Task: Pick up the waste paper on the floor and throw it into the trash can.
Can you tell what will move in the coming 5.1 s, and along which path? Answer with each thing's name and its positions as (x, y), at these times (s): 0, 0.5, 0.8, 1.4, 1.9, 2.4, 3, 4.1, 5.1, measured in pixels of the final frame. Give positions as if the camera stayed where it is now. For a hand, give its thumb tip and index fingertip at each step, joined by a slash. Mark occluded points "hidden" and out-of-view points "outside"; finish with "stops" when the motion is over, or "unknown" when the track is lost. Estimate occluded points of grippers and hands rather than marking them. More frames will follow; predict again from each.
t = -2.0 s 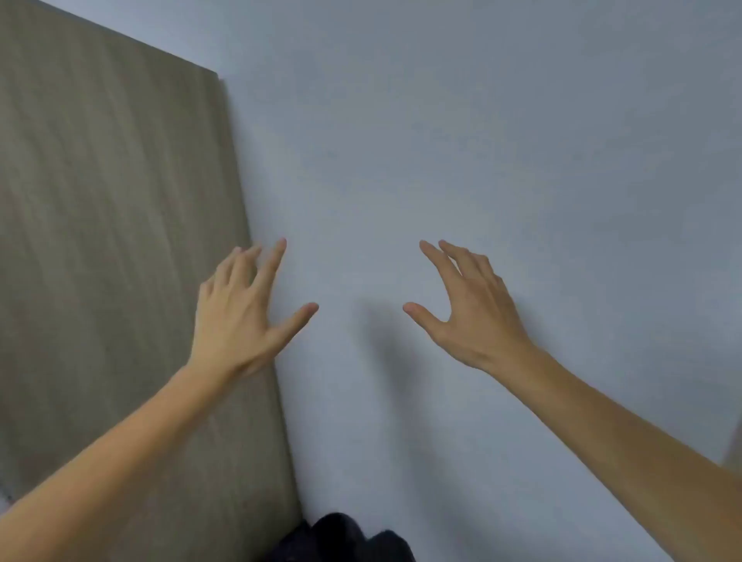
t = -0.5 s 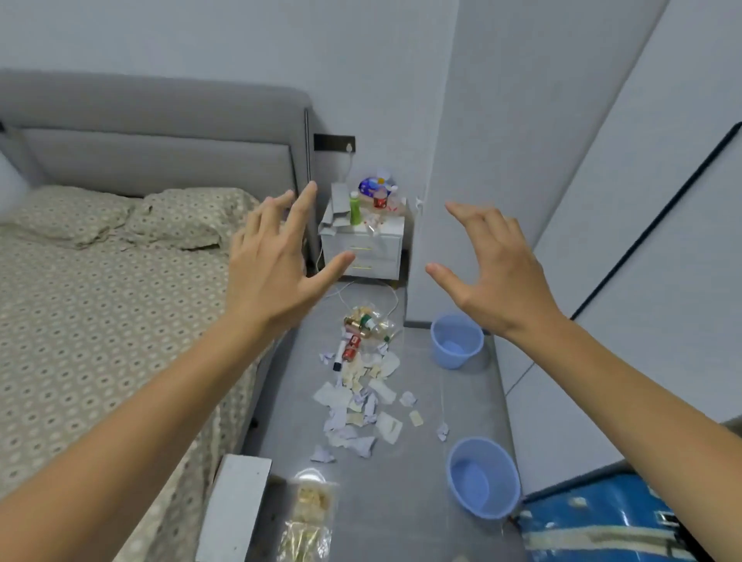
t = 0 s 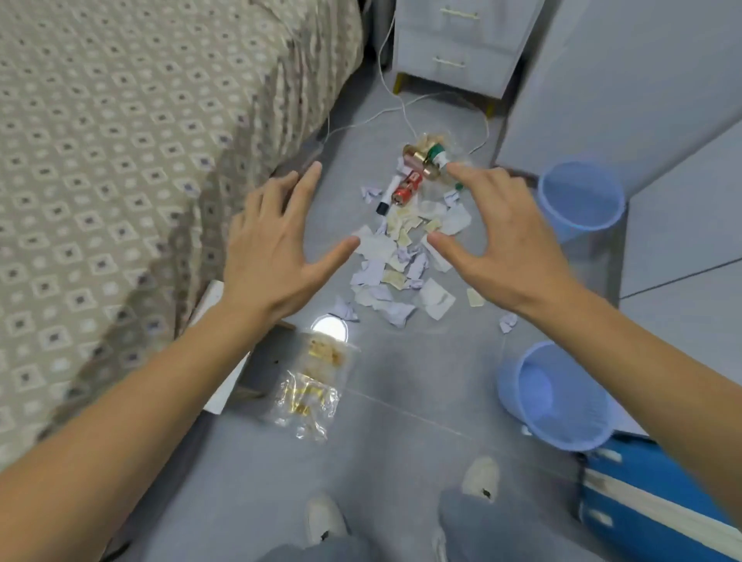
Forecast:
crumpled pale lavender paper: (343, 311) (343, 311) (343, 311) (345, 318) (403, 304) (562, 352) hidden hidden hidden
creased pale lavender paper piece: (397, 313) (397, 313) (397, 313) (390, 317) (433, 307) (603, 385) (530, 395) stops
clear plastic bag with gold print: (313, 385) (313, 385) (313, 385) (313, 385) (313, 385) (313, 385) (313, 385) (313, 384) (354, 353)
left hand: (352, 232)/(311, 160) (329, 318)/(312, 288) (344, 311)/(332, 285) (353, 328)/(347, 320) (404, 308)/(404, 303) (556, 363)/(558, 354) (502, 341)/(507, 323) (301, 362)/(295, 347) (318, 356)/(317, 343)
right hand: (435, 230)/(454, 167) (356, 316)/(360, 290) (377, 314)/(381, 292) (390, 326)/(391, 310) (431, 318)/(437, 303) (589, 389)/(612, 380) (525, 341)/(538, 330) (351, 362)/(349, 343) (382, 341)/(378, 339)

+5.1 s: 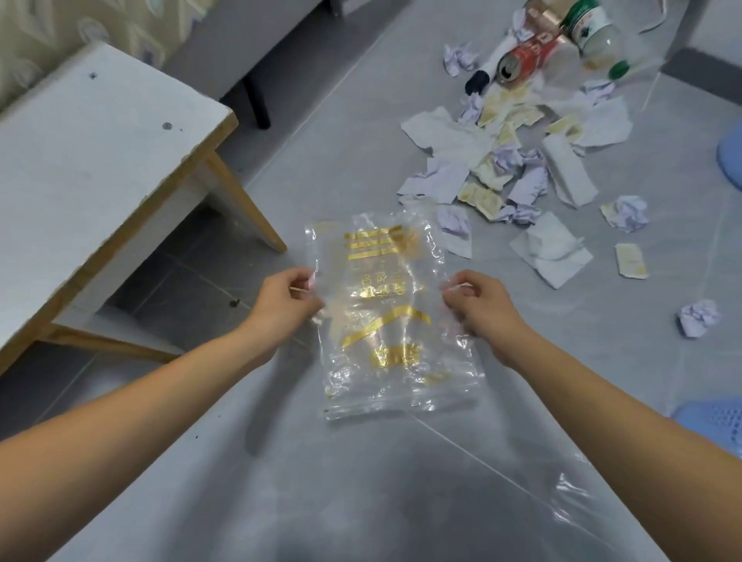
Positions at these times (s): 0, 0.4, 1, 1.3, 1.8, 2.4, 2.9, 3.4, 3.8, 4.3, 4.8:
clear plastic bag with gold print: (391, 313) (438, 255) (431, 277) (466, 217) (626, 75) outside outside outside outside outside outside
left hand: (316, 305)/(318, 280) (355, 255)/(362, 224) (390, 207)/(394, 182) (420, 141)/(415, 104) (532, 90)/(520, 74) outside outside outside outside outside outside
right hand: (452, 299)/(444, 295) (501, 259)/(489, 239) (482, 240)/(478, 227) (484, 214)/(495, 204) (667, 112)/(637, 112) outside outside outside outside outside outside

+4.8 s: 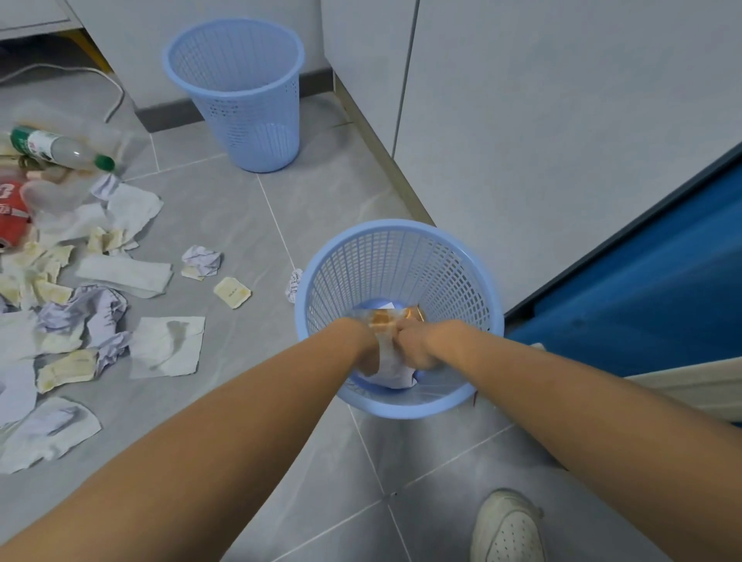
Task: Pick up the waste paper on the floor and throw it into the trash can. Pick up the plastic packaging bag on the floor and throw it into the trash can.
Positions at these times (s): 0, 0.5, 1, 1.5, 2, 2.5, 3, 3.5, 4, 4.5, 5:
clear plastic bag with gold print: (392, 336) (405, 321) stops
small crumpled lavender paper scrap: (52, 419) (52, 419) (52, 419) (64, 416) (82, 423) (88, 398) (274, 252) hidden hidden hidden hidden
square white tissue: (167, 346) (167, 346) (167, 346) (139, 354) (151, 384) (134, 397) (310, 280) (389, 350) hidden hidden hidden
rounded white tissue: (49, 436) (49, 436) (49, 436) (49, 436) (68, 458) (53, 464) (53, 464) (53, 464) (53, 464) (107, 450) (257, 290)
small cream rectangular paper: (232, 292) (232, 292) (232, 292) (232, 292) (232, 292) (232, 292) (232, 292) (232, 292) (230, 304) (228, 317) (256, 275)
left hand: (391, 365)/(379, 365) (355, 285)/(353, 285) (63, 361)/(78, 350) (58, 455)/(44, 422) (82, 455)/(61, 434) (65, 412)/(62, 405) (256, 264)/(258, 247) (339, 314)/(326, 283) (67, 429)/(56, 403) (71, 455)/(74, 450) (215, 300)/(237, 280)
right hand: (410, 360)/(400, 343) (395, 251)/(383, 250) (132, 318)/(125, 315) (158, 372)/(137, 339) (168, 380)/(145, 367) (151, 367)/(141, 366) (359, 258)/(347, 253) (371, 274)/(362, 254) (183, 325)/(176, 300) (232, 318)/(224, 314) (247, 278)/(246, 270)

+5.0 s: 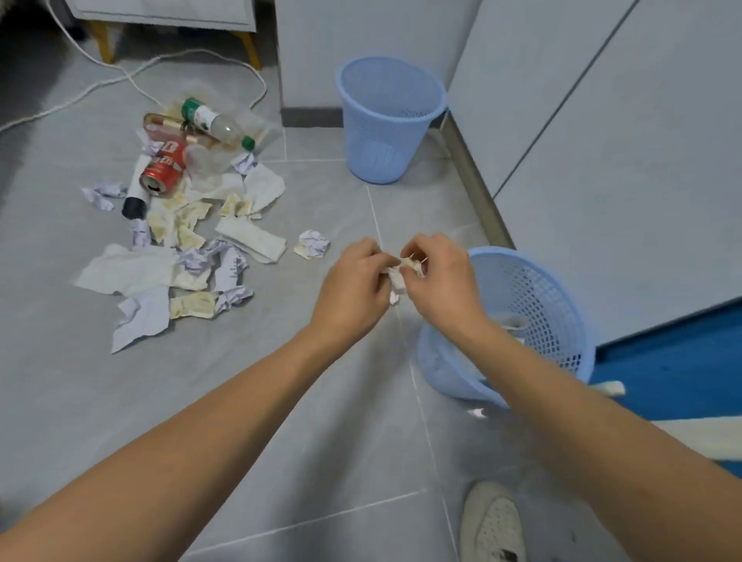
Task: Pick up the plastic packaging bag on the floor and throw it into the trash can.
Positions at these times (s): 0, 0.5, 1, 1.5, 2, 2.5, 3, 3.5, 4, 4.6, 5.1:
small cream rectangular paper: (413, 265) (509, 355) hidden hidden hidden hidden hidden hidden hidden hidden hidden
crumpled paper ball with cream corner: (312, 243) (312, 243) (312, 243) (312, 243) (312, 243) (312, 243) (312, 243) (317, 251) (385, 224) (500, 288) hidden
crumpled lavender paper ball: (387, 287) (387, 287) (387, 287) (387, 287) (387, 287) (387, 287) (387, 287) (377, 285) (421, 226) (525, 319) hidden
left hand: (380, 277)/(395, 266) (498, 328)/(507, 295) (261, 219)/(265, 196) outside outside (236, 59)/(259, 61) (304, 221)/(319, 209) (311, 257)/(321, 252) (387, 231)/(395, 224) (494, 282)/(516, 289) (476, 213)/(506, 212)
right hand: (404, 266)/(405, 260) (538, 308)/(529, 288) (330, 203)/(317, 193) outside (331, 23)/(339, 23) (369, 157)/(379, 157) (368, 267)/(380, 251) (377, 291)/(379, 275) (416, 231)/(425, 205) (506, 319)/(534, 299) (525, 315)/(536, 289)

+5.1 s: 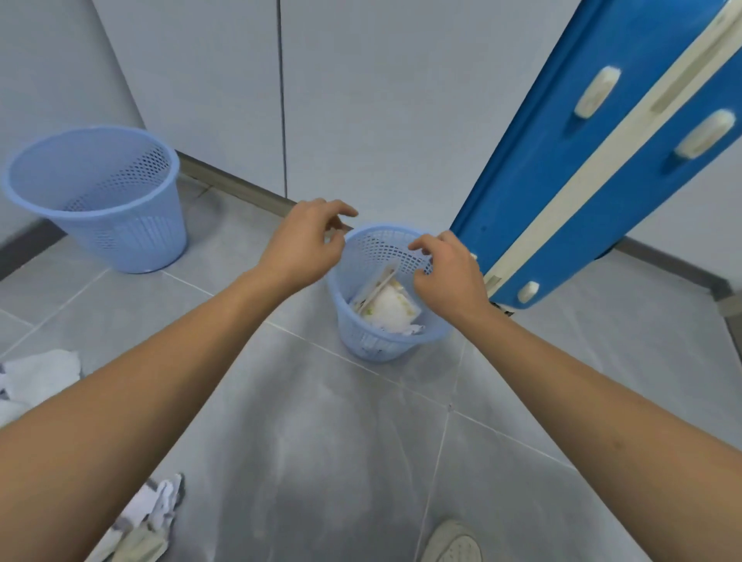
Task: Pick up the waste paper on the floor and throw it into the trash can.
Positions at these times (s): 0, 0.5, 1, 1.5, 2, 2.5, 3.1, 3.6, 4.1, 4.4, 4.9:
crumpled paper strip with writing: (122, 493) (122, 493) (122, 493) (124, 487) (149, 448) (305, 269) (380, 301) hidden hidden hidden hidden
small twisted lavender paper: (167, 498) (167, 498) (163, 504) (183, 513) (230, 434) (379, 264) hidden hidden hidden hidden hidden
long folded white tissue: (108, 435) (108, 435) (108, 435) (108, 435) (108, 435) (108, 435) (108, 435) (108, 435) (108, 435) (106, 446) (118, 449)
left hand: (335, 231)/(353, 214) (54, 396)/(78, 367) (64, 546)/(67, 501) (95, 522)/(97, 514) (110, 470)/(106, 473) (275, 275)/(268, 265) (380, 283)/(375, 256) (110, 418)/(111, 398) (41, 470)/(39, 438) (46, 455)/(57, 423) (48, 447)/(52, 432)
right hand: (422, 269)/(411, 247) (147, 381)/(133, 357) (149, 529)/(148, 489) (179, 510)/(174, 499) (227, 441)/(218, 429) (381, 270)/(377, 254) (426, 291)/(416, 267) (166, 381)/(154, 367) (111, 438)/(101, 411) (140, 434)/(131, 425) (135, 445)/(123, 418)

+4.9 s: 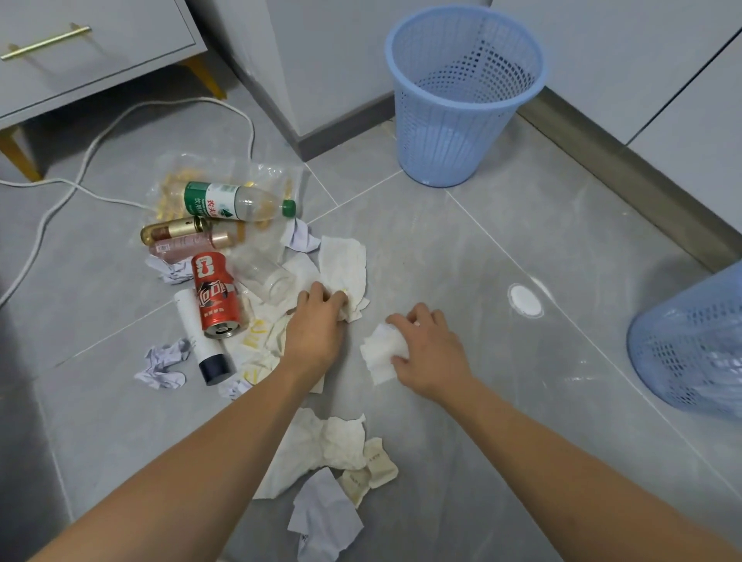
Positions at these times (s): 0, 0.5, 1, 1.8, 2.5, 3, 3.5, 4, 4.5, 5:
long folded white tissue: (384, 351) (406, 349) outside hidden hidden hidden hidden outside stops
yellow-stained paper scrap: (325, 299) (341, 310) (668, 262) hidden hidden hidden hidden hidden hidden hidden
small cream paper scrap: hidden hidden (338, 310) (338, 310) (338, 310) (344, 309) (354, 314) (611, 252) outside hidden
wide white tissue: (343, 269) (343, 269) (343, 269) (343, 269) (343, 269) (342, 269) (400, 280) (694, 254) outside outside
left hand: (335, 319)/(338, 306) (337, 327)/(345, 309) (681, 276)/(706, 241) outside (321, 313)/(319, 289) (337, 320)/(337, 301) (345, 321)/(346, 315) (570, 263)/(583, 258) outside (683, 280)/(679, 256)
right hand: (399, 356)/(393, 324) (430, 348)/(420, 336) outside outside (374, 297)/(367, 278) (363, 291)/(349, 271) (423, 286)/(416, 286) (712, 279)/(699, 284) outside outside

